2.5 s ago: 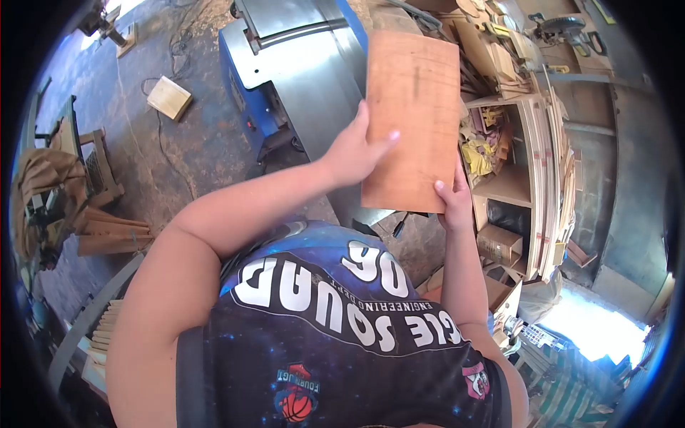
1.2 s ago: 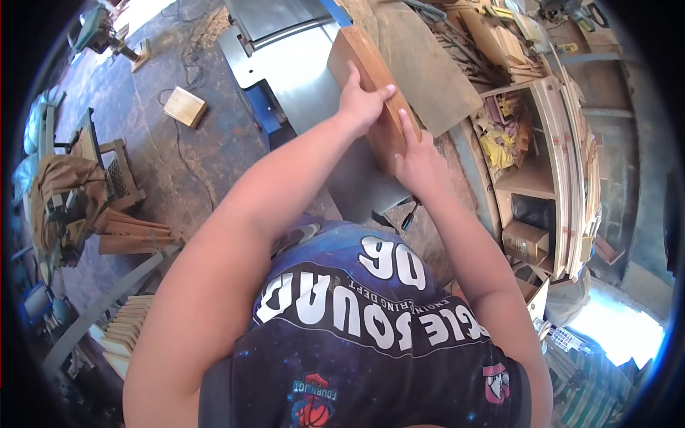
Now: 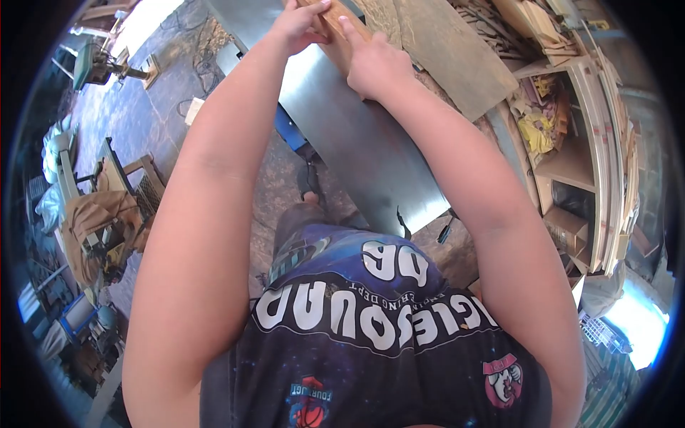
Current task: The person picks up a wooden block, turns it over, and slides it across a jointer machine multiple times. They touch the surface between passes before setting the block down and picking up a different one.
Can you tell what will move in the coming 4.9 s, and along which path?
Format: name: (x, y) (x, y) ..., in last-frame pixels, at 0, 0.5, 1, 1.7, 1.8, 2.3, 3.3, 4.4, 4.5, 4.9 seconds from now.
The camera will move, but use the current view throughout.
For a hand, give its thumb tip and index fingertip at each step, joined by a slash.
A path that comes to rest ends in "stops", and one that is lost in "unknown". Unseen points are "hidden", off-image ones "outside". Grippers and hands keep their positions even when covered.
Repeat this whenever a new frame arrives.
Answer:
thick reddish wooden block: (337, 32) (318, 12) outside outside outside outside (345, 182) (420, 158) (415, 156) (410, 148)
left hand: (331, 1)/outside outside outside outside outside outside (301, 196)/(243, 118) (451, 152)/(391, 121) (446, 156)/(387, 121) (436, 148)/(377, 110)
right hand: (360, 63)/(349, 23) (334, 37)/outside (319, 19)/outside (301, 2)/outside outside outside (415, 254)/(411, 184) (447, 215)/(455, 180) (446, 214)/(454, 177) (443, 207)/(450, 157)

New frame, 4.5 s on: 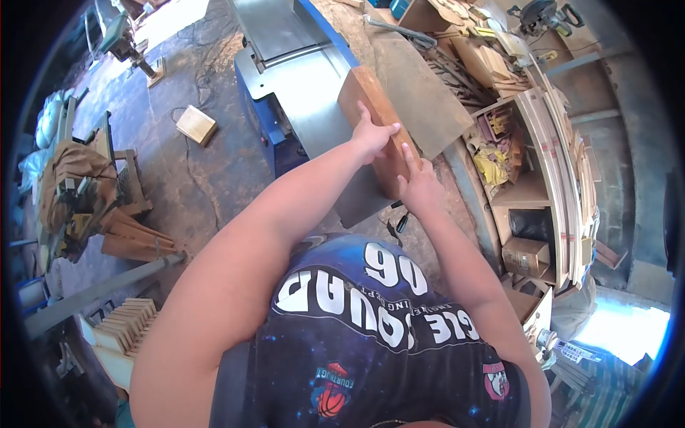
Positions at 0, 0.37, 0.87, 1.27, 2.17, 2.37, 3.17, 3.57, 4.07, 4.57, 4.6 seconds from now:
thick reddish wooden block: (376, 128) (371, 121) (350, 81) (335, 57) (315, 33) (311, 29) (312, 28) (309, 24) (304, 17) (300, 12) (300, 12)
left hand: (400, 125)/(356, 107) (392, 118)/(350, 96) (365, 75)/(327, 60) (350, 52)/(314, 41) (328, 25)/(299, 21) (325, 20)/(298, 17) (318, 11)/(300, 8) (315, 4)/outside outside outside outside
right hand: (402, 181)/(407, 144) (399, 171)/(402, 126) (377, 122)/(374, 80) (358, 90)/(357, 57) (337, 57)/(335, 28) (327, 47)/(328, 21) (327, 39)/(324, 16) (317, 28)/(318, 8) (311, 20)/(314, 9) (306, 14)/outside (306, 14)/outside

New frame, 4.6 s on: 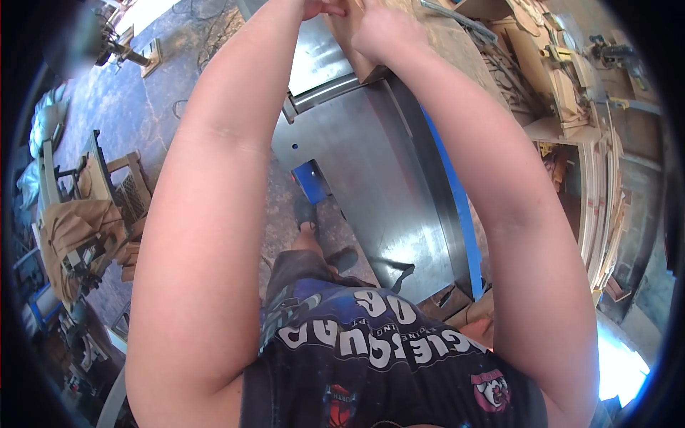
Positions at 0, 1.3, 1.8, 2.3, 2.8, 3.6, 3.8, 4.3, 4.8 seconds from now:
thick reddish wooden block: (352, 16) (380, 193) (474, 387) (450, 292) (454, 262) (451, 220) (444, 190) (422, 128) (402, 89)
left hand: outside (203, 195)/(180, 133) outside (372, 335)/(370, 334) (474, 268)/(429, 222) (469, 215)/(417, 168) (461, 185)/(406, 139) (443, 121)/(383, 79) (425, 76)/(390, 51)
right hand: (368, 28)/outside (453, 302)/(416, 230) (482, 380)/(474, 335) (461, 323)/(482, 299) (460, 303)/(479, 277) (462, 276)/(475, 240) (459, 259)/(470, 217) (445, 210)/(454, 154) (428, 163)/(439, 103)

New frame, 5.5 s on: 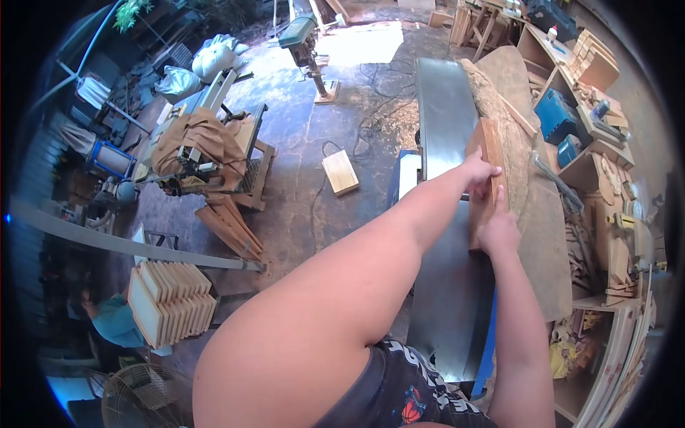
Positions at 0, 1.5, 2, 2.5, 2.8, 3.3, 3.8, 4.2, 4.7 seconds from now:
thick reddish wooden block: (488, 180) (480, 160) (477, 161) (480, 148) (492, 141) (450, 173) (417, 208) (421, 206) (382, 227)
left hand: (499, 171)/(474, 146) (495, 133)/(491, 123) (488, 125)/(485, 119) (486, 101)/(479, 98) (378, 150)/(384, 154) (386, 241)/(390, 252) (392, 237)/(395, 245) (391, 237)/(393, 247) (305, 249)/(326, 233)
right hand: (488, 226)/(504, 187) (489, 181)/(504, 150) (484, 169)/(495, 151) (481, 143)/(494, 118) (482, 140)/(492, 113) (442, 190)/(425, 191) (400, 212)/(388, 217) (401, 220)/(377, 221) (381, 291)/(356, 279)

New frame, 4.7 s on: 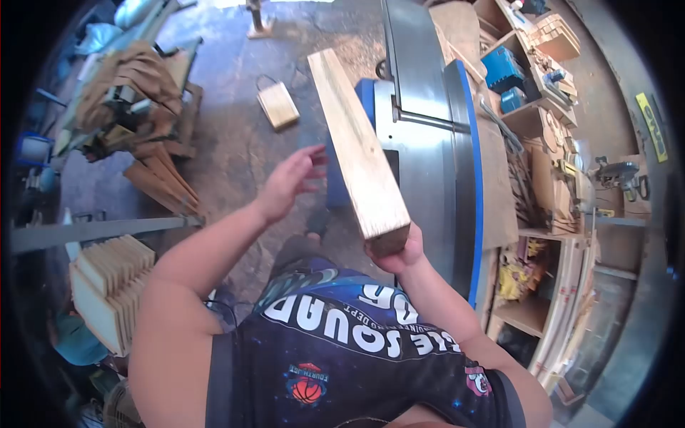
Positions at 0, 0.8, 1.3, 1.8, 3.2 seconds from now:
thick reddish wooden block: (359, 150) (284, 167) (252, 185) (269, 169) (262, 74)
left hand: (314, 169)/(322, 152) (243, 238)/(263, 215) (221, 193)/(233, 187) (230, 168)/(244, 179) (233, 328)/(235, 336)
right hand: (400, 209)/(365, 200) (330, 320)/(333, 278) (246, 244)/(246, 195) (281, 160)/(288, 167) (297, 123)/(309, 122)

